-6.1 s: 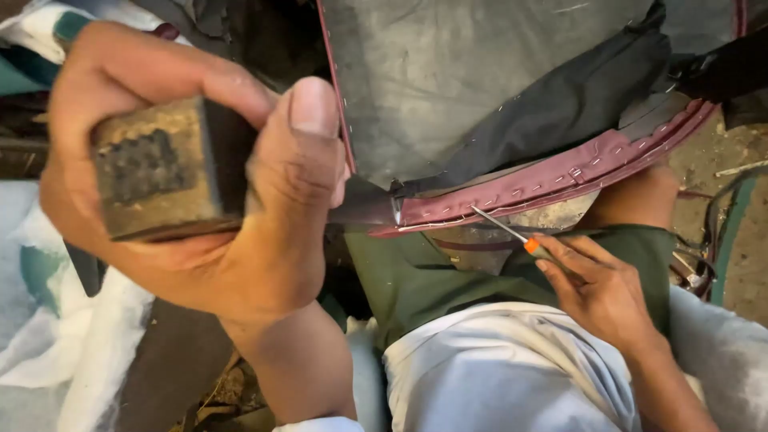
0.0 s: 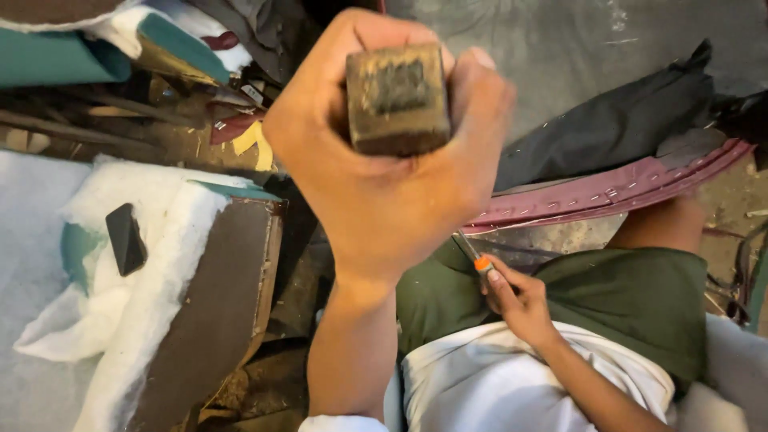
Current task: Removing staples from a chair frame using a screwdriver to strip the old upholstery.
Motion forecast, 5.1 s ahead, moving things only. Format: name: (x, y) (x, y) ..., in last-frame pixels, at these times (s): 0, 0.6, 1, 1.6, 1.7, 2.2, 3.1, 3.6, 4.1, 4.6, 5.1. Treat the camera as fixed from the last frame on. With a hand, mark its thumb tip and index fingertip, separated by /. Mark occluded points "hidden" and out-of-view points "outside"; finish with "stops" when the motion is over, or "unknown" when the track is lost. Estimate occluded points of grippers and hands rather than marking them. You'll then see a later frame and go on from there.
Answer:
orange and grey screwdriver: (481, 263) (528, 242) (549, 244) (524, 255) (514, 252) (584, 242) (521, 226) (543, 260) (551, 258) (538, 257) (576, 240)
wooden chair with maroon upholstery: (564, 84) (556, 71) (550, 62) (605, 58) (613, 50) (591, 55) (614, 45) (594, 54) (571, 47) (602, 39) (592, 38)
left hand: (477, 53)/(439, 87) (441, 19)/(408, 63) (492, 42)/(422, 69) (413, 57)/(395, 84) (425, 49)/(407, 77) (393, 76)/(378, 75) (405, 63)/(378, 90) (381, 97)/(360, 90) (405, 75)/(369, 78) (397, 70)/(373, 90) (400, 74)/(376, 84)
right hand: (493, 272)/(481, 255) (546, 260)/(538, 237) (569, 269)/(557, 233) (534, 269)/(534, 247) (527, 264)/(514, 256) (595, 262)/(591, 241) (539, 233)/(514, 247) (555, 275)/(557, 260) (559, 272)/(558, 257) (553, 257)/(528, 270) (594, 262)/(587, 237)

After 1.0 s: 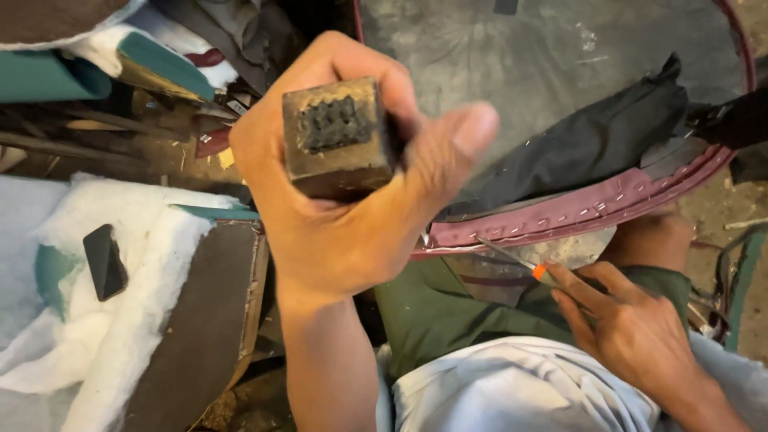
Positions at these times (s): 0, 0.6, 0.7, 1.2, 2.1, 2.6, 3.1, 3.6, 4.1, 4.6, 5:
orange and grey screwdriver: (539, 272) (515, 280) (504, 275) (574, 271) (511, 249) (533, 286) (541, 285) (527, 281) (566, 267) (566, 269) (531, 280)
wooden chair with maroon upholstery: (540, 108) (595, 107) (603, 100) (581, 101) (603, 93) (583, 99) (561, 92) (592, 88) (582, 86) (590, 76) (589, 108)
left hand: (485, 122)/(412, 142) (403, 118)/(384, 146) (415, 113)/(397, 141) (382, 130)/(366, 133) (394, 121)/(367, 147) (370, 146)/(347, 145) (394, 129)/(357, 135) (386, 128)/(361, 148) (389, 132)/(364, 143) (394, 126)/(370, 148) (383, 131)/(352, 147)
right hand: (559, 298)/(547, 262) (524, 296)/(524, 272) (517, 288)/(504, 279) (584, 292)/(580, 270) (528, 257)/(504, 270) (545, 301)/(547, 286) (549, 299)/(548, 284) (542, 281)/(518, 293) (583, 291)/(576, 264) (576, 295)/(572, 271) (543, 284)/(528, 290)

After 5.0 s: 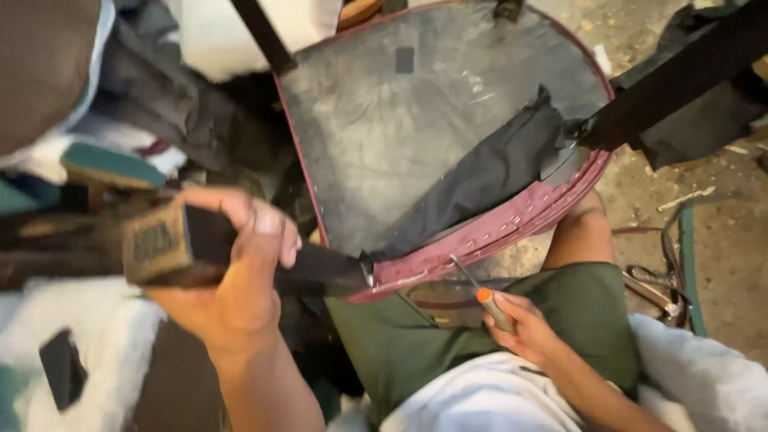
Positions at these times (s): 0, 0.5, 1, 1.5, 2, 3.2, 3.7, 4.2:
orange and grey screwdriver: (484, 295) (512, 275) (547, 274) (544, 264) (535, 254) (537, 269) (552, 247) (535, 274)
wooden chair with maroon upholstery: (444, 150) (449, 135) (450, 138) (454, 139) (446, 133) (444, 139) (450, 122) (444, 132)
left hand: (265, 206)/(238, 225) (347, 308)/(357, 285) (410, 280)/(423, 265) (446, 255)/(449, 261) (464, 267)/(437, 225) (469, 269)/(427, 239) (465, 262)/(427, 236) (467, 262)/(428, 237)
right hand: (495, 296)/(484, 305) (517, 284)/(526, 279) (555, 285)/(564, 289) (558, 279)/(563, 263) (550, 273)/(553, 254) (554, 278)/(549, 278) (571, 262)/(556, 238) (545, 281)/(536, 266)

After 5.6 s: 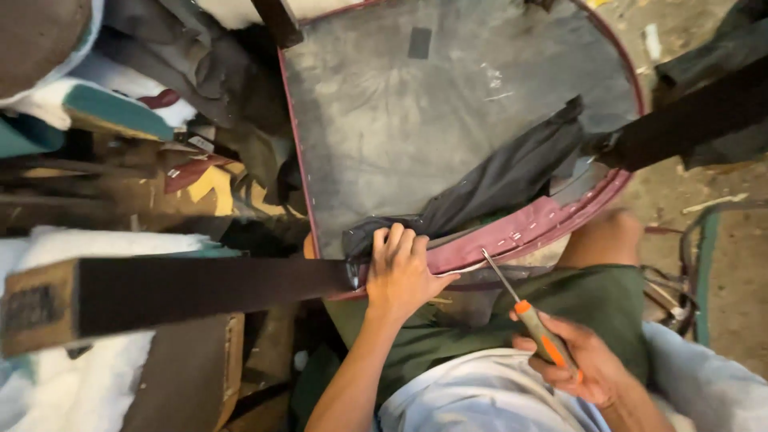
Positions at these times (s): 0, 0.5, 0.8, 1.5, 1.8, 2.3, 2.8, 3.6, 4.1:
orange and grey screwdriver: (522, 308) (521, 283) (502, 291) (598, 283) (547, 290) (547, 281) (536, 286) (505, 305) hidden
left hand: (456, 276)/(423, 252) (460, 279)/(425, 251) (459, 276)/(423, 249) (487, 251)/(481, 255) (476, 255)/(463, 220) (460, 255)/(462, 248) (460, 254)/(460, 260) (452, 272)/(438, 242) (507, 292)/(513, 284)
right hand: (544, 312)/(512, 312) (525, 294)/(521, 272) (507, 274)/(484, 305) (615, 288)/(591, 292) (555, 314)/(557, 286) (557, 299)/(557, 276) (544, 302)/(545, 280) (520, 303)/(492, 323) unknown

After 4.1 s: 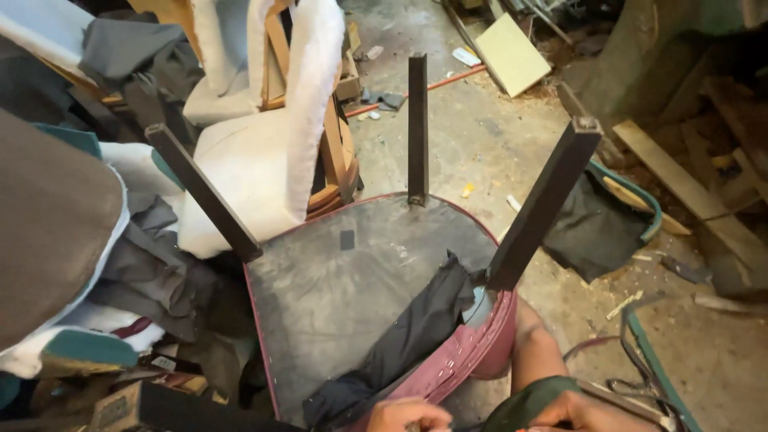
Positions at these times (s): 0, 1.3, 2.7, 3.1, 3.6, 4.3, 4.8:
orange and grey screwdriver: hidden (485, 392) (493, 388) (502, 381) (505, 382) (499, 398) (496, 405)
left hand: (446, 425)/(450, 416) (435, 412)/(403, 393) (436, 415)/(402, 393) (439, 410)/(403, 393) (438, 412)/(403, 392) (438, 411)/(404, 388) (438, 413)/(402, 385)

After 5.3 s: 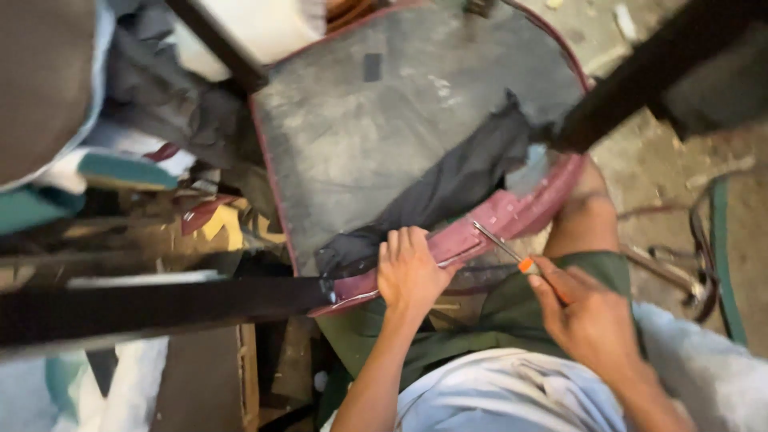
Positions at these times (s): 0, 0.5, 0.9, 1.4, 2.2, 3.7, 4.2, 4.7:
orange and grey screwdriver: (526, 265) (528, 267) (511, 272) (531, 285) (528, 269) (562, 262) (549, 259) (547, 239)
wooden chair with maroon upholstery: (410, 156) (401, 161) (407, 154) (402, 157) (398, 147) (405, 150) (403, 154) (394, 149)
left hand: (460, 266)/(424, 241) (458, 266)/(422, 236) (455, 267)/(422, 244) (457, 263)/(420, 238) (453, 264)/(422, 244) (486, 241)/(487, 249) (486, 219)/(462, 209) (475, 223)/(455, 211)
right hand: (534, 283)/(531, 258) (533, 283)/(535, 260) (520, 275)/(514, 296) (550, 299)/(545, 301) (541, 289)/(535, 266) (575, 276)/(573, 288) (567, 277)/(563, 251) (563, 259)/(564, 242)

